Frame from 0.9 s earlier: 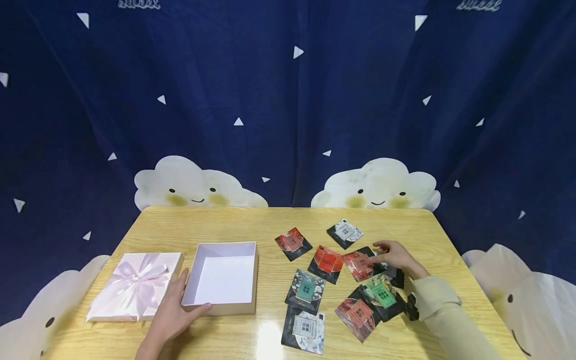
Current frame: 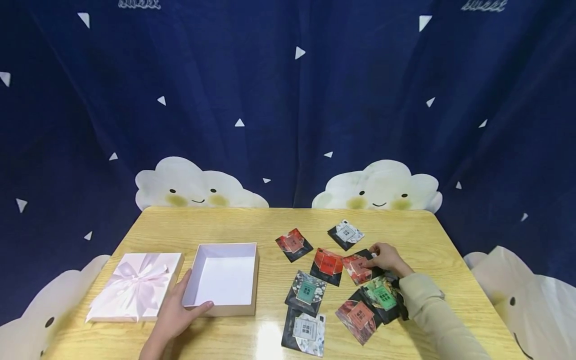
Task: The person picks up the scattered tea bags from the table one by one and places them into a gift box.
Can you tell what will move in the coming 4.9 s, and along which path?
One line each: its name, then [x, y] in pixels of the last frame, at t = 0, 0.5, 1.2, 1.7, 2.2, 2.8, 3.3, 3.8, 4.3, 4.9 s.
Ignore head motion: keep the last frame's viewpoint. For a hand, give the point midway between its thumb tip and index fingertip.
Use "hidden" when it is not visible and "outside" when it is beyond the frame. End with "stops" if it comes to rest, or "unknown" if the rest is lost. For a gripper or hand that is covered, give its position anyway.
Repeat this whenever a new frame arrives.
red and black tea bag: [361, 267] [361, 263] [365, 259] [357, 257] [336, 260] [304, 267] [279, 270] [251, 271] [229, 275] [231, 280]
right hand: [369, 258] [370, 255] [378, 246] [373, 246] [351, 249] [318, 256] [293, 259] [266, 259] [245, 264] [243, 266]

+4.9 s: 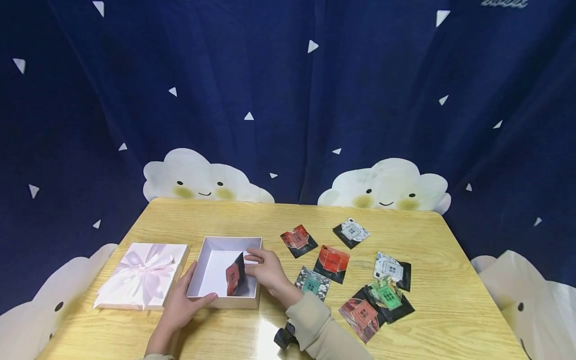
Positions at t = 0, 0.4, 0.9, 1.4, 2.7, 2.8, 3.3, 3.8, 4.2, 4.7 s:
right hand: [248, 260] [262, 258] [284, 254] [310, 254] [372, 257] [376, 256] [394, 258] [401, 261] [403, 268] [406, 268]

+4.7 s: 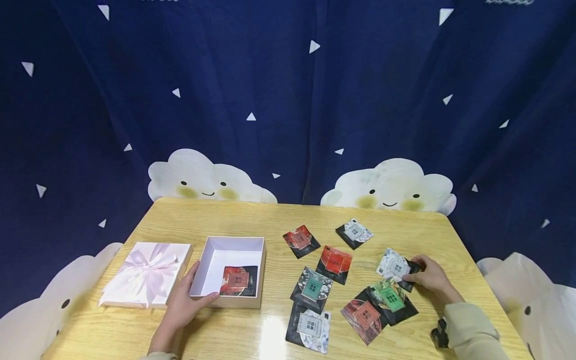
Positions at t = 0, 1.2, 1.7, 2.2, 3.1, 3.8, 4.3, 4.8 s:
white and black tea bag: [398, 270] [397, 257] [387, 251] [370, 250] [332, 250] [306, 250] [287, 250] [266, 255]
right hand: [410, 270] [415, 254] [407, 248] [388, 243] [351, 243] [324, 240] [303, 238] [282, 243]

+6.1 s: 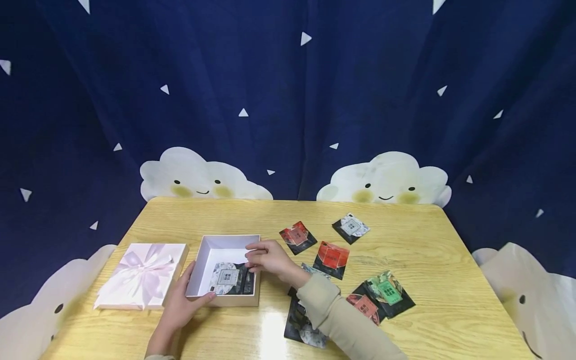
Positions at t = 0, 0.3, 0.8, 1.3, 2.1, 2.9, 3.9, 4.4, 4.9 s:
right hand: [250, 252] [257, 254] [267, 255] [279, 254] [311, 253] [343, 258] [380, 267] [387, 275] [389, 280]

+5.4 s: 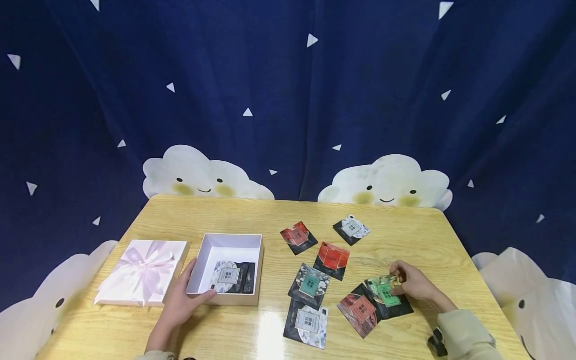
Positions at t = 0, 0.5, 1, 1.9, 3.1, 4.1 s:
green and black tea bag: [388, 296] [392, 293] [391, 286] [365, 269] [321, 258] [282, 248]
right hand: [392, 283] [395, 276] [398, 266] [379, 253] [337, 244] [297, 232]

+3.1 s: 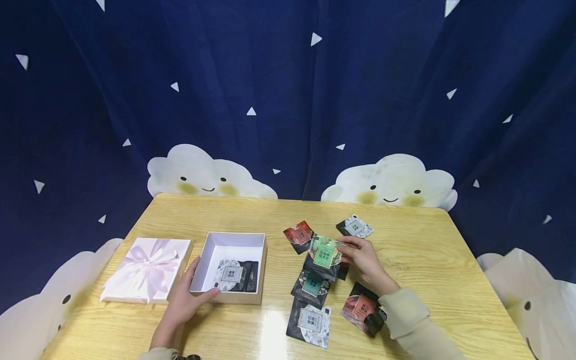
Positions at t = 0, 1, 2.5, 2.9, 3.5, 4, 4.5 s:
green and black tea bag: [324, 257] [285, 247] [239, 266] [233, 273] stops
right hand: [340, 243] [300, 231] [253, 247] [264, 245] [285, 248] [303, 246] [324, 240]

